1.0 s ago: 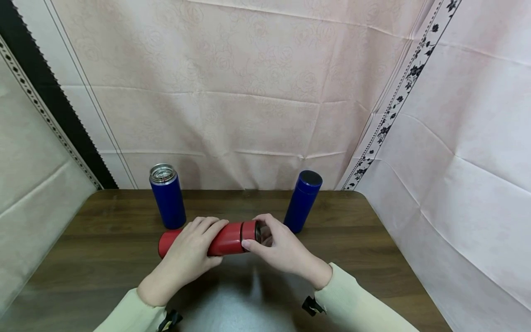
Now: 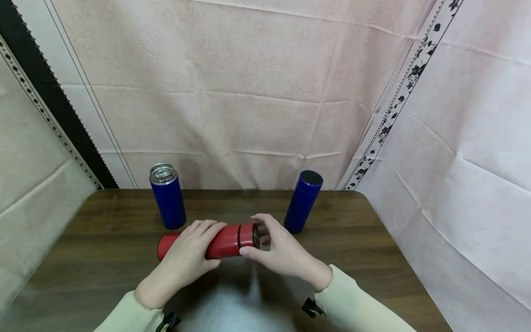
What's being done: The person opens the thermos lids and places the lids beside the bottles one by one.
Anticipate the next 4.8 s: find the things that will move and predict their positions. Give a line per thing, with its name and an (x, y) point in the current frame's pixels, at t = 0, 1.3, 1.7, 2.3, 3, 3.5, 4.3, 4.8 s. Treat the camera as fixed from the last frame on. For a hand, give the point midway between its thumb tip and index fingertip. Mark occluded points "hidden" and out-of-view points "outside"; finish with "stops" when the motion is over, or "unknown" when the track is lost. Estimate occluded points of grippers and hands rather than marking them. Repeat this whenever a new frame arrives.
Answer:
red thermos bottle: (202, 243) (202, 244) (202, 245) (202, 244) (204, 244) (212, 244) (216, 204) (223, 196)
red thermos lid: (249, 238) (252, 241) (252, 242) (253, 241) (254, 243) (260, 236) (261, 231) (249, 236)
left hand: (223, 242) (224, 243) (225, 244) (224, 243) (223, 244) (217, 247) (221, 198) (223, 185)

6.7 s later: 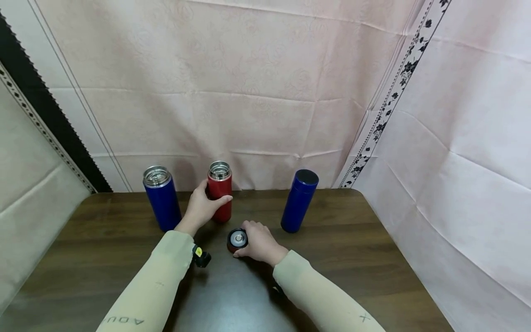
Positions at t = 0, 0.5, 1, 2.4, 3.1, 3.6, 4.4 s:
blue thermos bottle: (297, 207) (297, 207) (297, 207) (297, 207) (297, 206) (293, 213) (253, 246)
blue thermos lid: (305, 181) (305, 181) (305, 181) (305, 181) (306, 181) (297, 192) (271, 213)
left hand: (219, 186) (220, 189) (216, 199) (260, 210) (291, 201) (290, 206) (263, 235)
right hand: (235, 243) (235, 241) (266, 235) (313, 198) (302, 180) (293, 192) (267, 215)

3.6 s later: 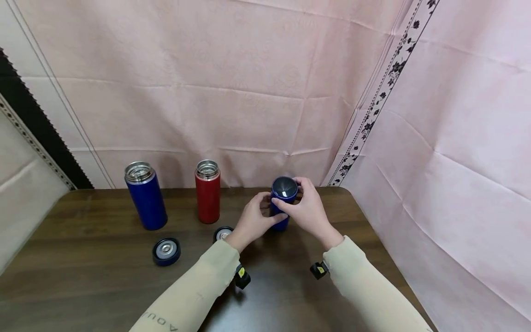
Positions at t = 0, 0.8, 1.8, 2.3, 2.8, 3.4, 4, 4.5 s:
blue thermos bottle: (280, 211) (239, 245) (206, 237) (218, 244) (217, 244) (217, 244) (216, 247) (224, 254)
blue thermos lid: (285, 190) (257, 211) (255, 227) (258, 228) (258, 227) (258, 229) (258, 231) (255, 236)
left hand: (278, 204) (249, 234) (232, 233) (240, 240) (240, 241) (239, 242) (237, 244) (238, 254)
right hand: (281, 191) (253, 214) (249, 220) (249, 226) (248, 227) (248, 229) (247, 232) (240, 239)

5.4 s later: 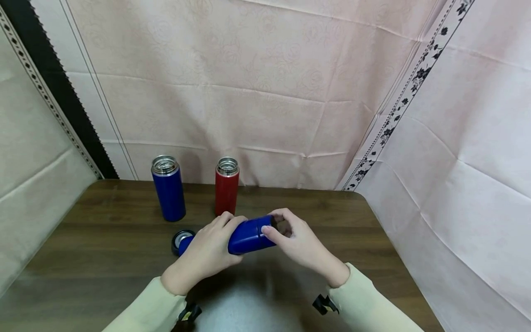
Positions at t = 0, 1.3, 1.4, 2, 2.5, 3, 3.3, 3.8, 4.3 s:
right hand: (264, 223) (263, 233) (262, 235) (259, 226) (259, 232) (257, 236) (256, 236) (257, 231) (258, 236)

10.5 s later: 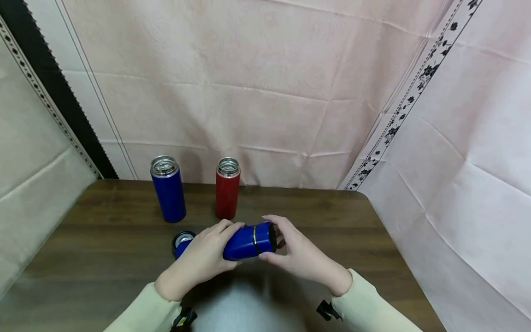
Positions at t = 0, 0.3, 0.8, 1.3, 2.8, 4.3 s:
blue thermos bottle: (220, 245) (221, 247) (219, 248) (220, 249) (256, 197) (269, 191)
blue thermos lid: (266, 237) (266, 239) (264, 241) (267, 245) (289, 233) (286, 234)
left hand: (242, 243) (243, 245) (241, 247) (242, 248) (261, 188) (270, 183)
right hand: (260, 236) (262, 233) (260, 240) (257, 243) (284, 232) (283, 233)

